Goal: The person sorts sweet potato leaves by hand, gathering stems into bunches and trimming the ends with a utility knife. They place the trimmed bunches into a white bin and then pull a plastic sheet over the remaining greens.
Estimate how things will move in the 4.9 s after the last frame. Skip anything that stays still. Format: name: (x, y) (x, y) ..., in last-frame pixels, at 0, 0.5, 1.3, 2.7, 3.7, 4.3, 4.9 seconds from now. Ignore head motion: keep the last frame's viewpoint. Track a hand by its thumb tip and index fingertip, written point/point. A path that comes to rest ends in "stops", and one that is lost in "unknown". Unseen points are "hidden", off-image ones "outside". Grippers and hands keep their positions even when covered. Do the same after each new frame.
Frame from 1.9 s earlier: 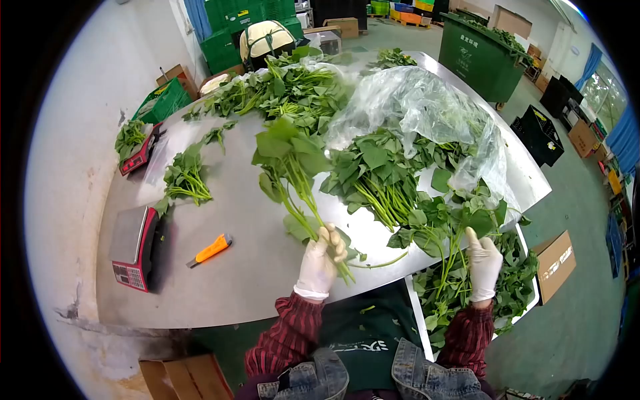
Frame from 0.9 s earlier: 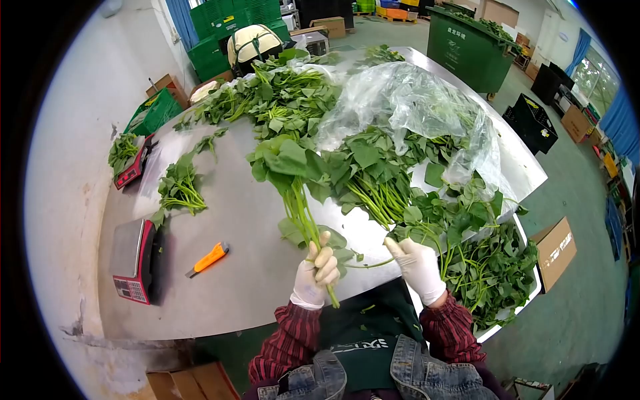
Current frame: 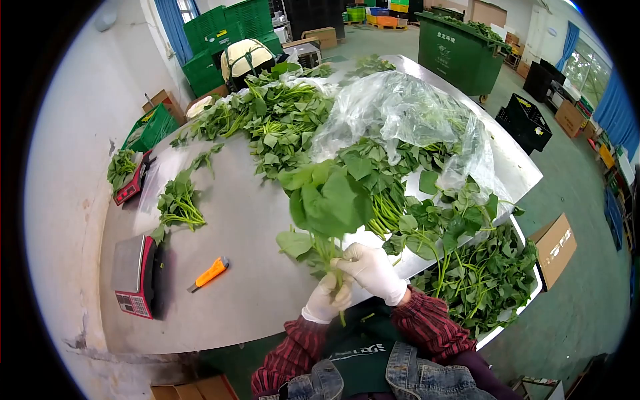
bunch of sweet potato leaves: (326, 215) (298, 212) (351, 205) (362, 216) (390, 234) (248, 230) (280, 216)
left hand: (329, 272)/(349, 279) (319, 258)/(332, 260) (358, 275)/(360, 280) (351, 273)/(348, 274) (362, 276)/(358, 274) (302, 259)/(304, 245) (333, 253)/(340, 243)
right hand: (334, 263)/(343, 268) (435, 236)/(433, 259) (381, 205)/(380, 200) (390, 235)/(393, 225) (471, 210)/(465, 216) (367, 226)/(378, 227) (361, 264)/(351, 279)

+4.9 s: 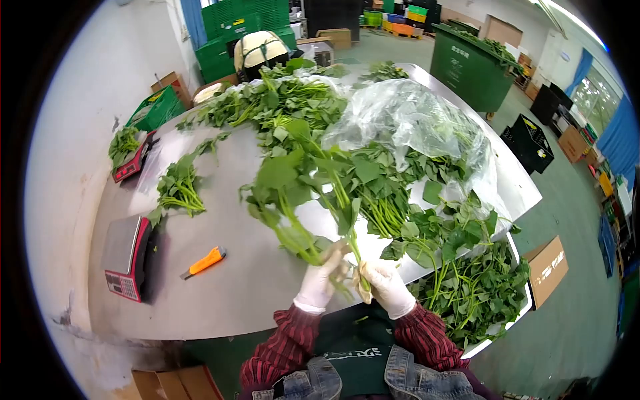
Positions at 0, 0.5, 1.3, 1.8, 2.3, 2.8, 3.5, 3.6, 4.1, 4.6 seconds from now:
bunch of sweet potato leaves: (288, 210) (289, 211) (315, 222) (288, 225) (298, 213) (289, 208) (270, 208) (272, 207) (264, 209) (252, 225)
handful of long leafy stems: hidden hidden hidden hidden hidden (369, 195) (370, 207) (374, 207) (422, 137) (384, 180)
left hand: (338, 252)/(345, 243) (331, 253)/(335, 250) (347, 267)/(345, 262) (318, 248)/(321, 250) (313, 253)/(324, 253) (298, 252)/(317, 248) (285, 252)/(299, 245) (284, 251)/(296, 244) (279, 252)/(288, 245) (283, 253)/(288, 252)
right hand: (366, 266)/(354, 280) (436, 231)/(440, 237) (366, 255)/(366, 267) (400, 252)/(394, 255) (411, 236)/(417, 246) (388, 225)/(394, 227) (387, 236)/(403, 241) (375, 248)/(394, 242) (453, 185)/(442, 195) (416, 224)/(405, 225)

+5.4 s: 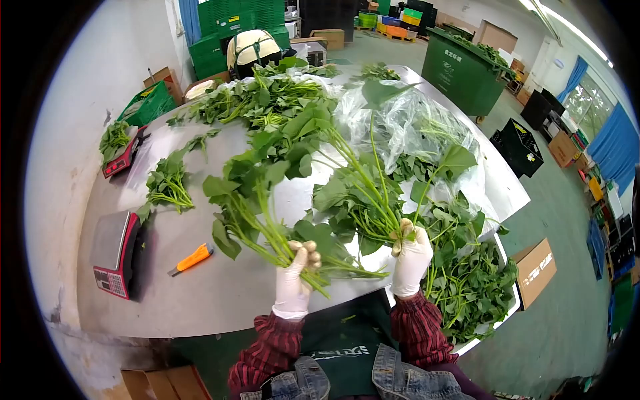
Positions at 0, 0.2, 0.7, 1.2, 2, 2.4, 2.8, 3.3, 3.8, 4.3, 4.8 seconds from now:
bunch of sweet potato leaves: (258, 222) (279, 223) (278, 200) (325, 214) (330, 218) (334, 218) (334, 219) (334, 222) (337, 216) (329, 216) (293, 221)
handful of long leafy stems: (365, 175) (350, 184) hidden hidden hidden hidden hidden hidden hidden hidden hidden
left hand: (301, 250)/(298, 246) (330, 246)/(327, 245) (313, 243)/(313, 238) (330, 269)/(334, 262) (335, 281)/(334, 275) (335, 279)/(333, 275) (335, 282)/(334, 275) (336, 282)/(338, 275) (348, 269)/(348, 266) (329, 261)/(337, 256) (325, 257)/(334, 246)
right hand: (411, 224)/(400, 225) (390, 238)/(382, 240) (424, 224)/(432, 235) (382, 206)/(376, 196) (376, 209)/(376, 199) (406, 189)/(402, 189) (406, 206)/(411, 211) (406, 239)/(409, 231) (412, 208)/(410, 201) (413, 214)/(416, 220) (335, 269)/(342, 273)

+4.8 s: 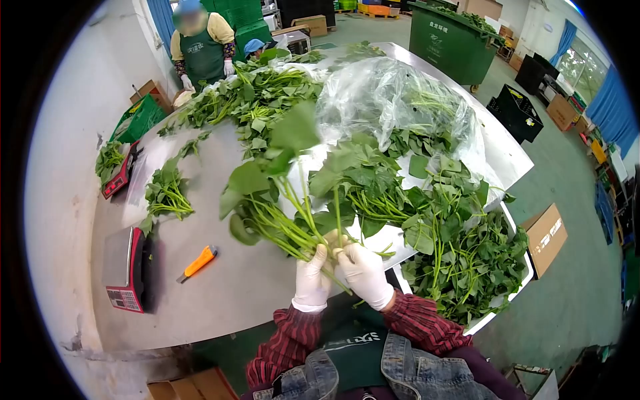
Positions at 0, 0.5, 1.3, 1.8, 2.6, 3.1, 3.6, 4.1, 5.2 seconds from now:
bunch of sweet potato leaves: (285, 212) (197, 223) (203, 230) (273, 213) (279, 208) (253, 213) (284, 207) (287, 212) (292, 203)
small cluster of leafy sprigs: (344, 245) (330, 240) (341, 183) (309, 192) hidden hidden hidden hidden hidden
left hand: (321, 245)/(330, 232) (229, 244)/(235, 236) (258, 247)/(255, 241) (317, 253)/(308, 246) (323, 250)/(313, 241) (295, 236)/(289, 232) (301, 250)/(304, 240) (317, 261)/(325, 249) (330, 260)/(325, 254)
right hand: (334, 255)/(342, 259) (383, 253)/(395, 244) (363, 243)/(360, 252) (344, 258)/(348, 259) (340, 236)/(345, 236) (354, 267)/(351, 263) (380, 222)/(376, 222) (313, 235)/(322, 230) (340, 208)/(349, 214)

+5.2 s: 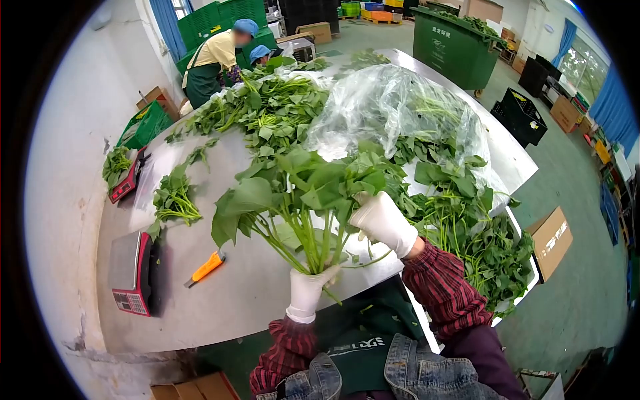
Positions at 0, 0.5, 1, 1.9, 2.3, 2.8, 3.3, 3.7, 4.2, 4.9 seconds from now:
bunch of sweet potato leaves: (300, 210) (300, 209) (306, 206) (303, 216) (302, 215) (293, 214) (300, 212) (306, 209) (292, 208) (232, 233)
left hand: (337, 266)/(333, 260) (331, 268)/(327, 260) (337, 263)/(334, 255) (334, 264)/(334, 250) (338, 274)/(338, 259) (332, 266)/(327, 249) (323, 267)/(321, 255) (336, 262)/(336, 251) (324, 257)/(323, 247) (270, 255)/(275, 253)
right hand: (347, 215)/(356, 220) (348, 219)/(351, 216) (365, 214)/(367, 219) (346, 246)/(349, 225) (336, 257)/(338, 243) (333, 274)/(336, 273) (365, 231)/(355, 224) (369, 210)/(373, 211) (343, 244)/(348, 243) (429, 181)/(433, 184)

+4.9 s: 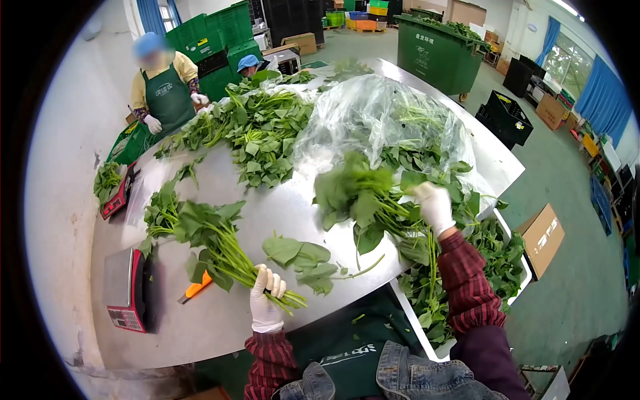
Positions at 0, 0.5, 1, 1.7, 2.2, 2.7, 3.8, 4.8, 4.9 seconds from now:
bunch of sweet potato leaves: (222, 250) (211, 260) (228, 247) (242, 243) (245, 240) (218, 251) (234, 238) (213, 250) (212, 249)
broad-leaved sweet potato sprig: (375, 185) (428, 96) (281, 235) (298, 219) (315, 233) (316, 281) (434, 175) hidden hidden
clump of sweet potato greens: hidden hidden hidden hidden hidden hidden (346, 210) (356, 205) (360, 203)
left hand: (260, 270)/(265, 268) (259, 268)/(257, 267) (297, 266)/(288, 265) (294, 285)/(286, 274) (296, 271)/(287, 265) (263, 254)/(256, 255) (282, 266)/(285, 261) (261, 268)/(261, 263) (260, 268)/(260, 262)
right hand: (414, 190)/(418, 193) (445, 170)/(431, 184) (328, 267)/(326, 255) (301, 245)/(307, 271) (303, 267)/(297, 260) (316, 304)/(310, 290) (424, 228)/(427, 236) (384, 236)/(388, 236) (391, 223)/(396, 227)

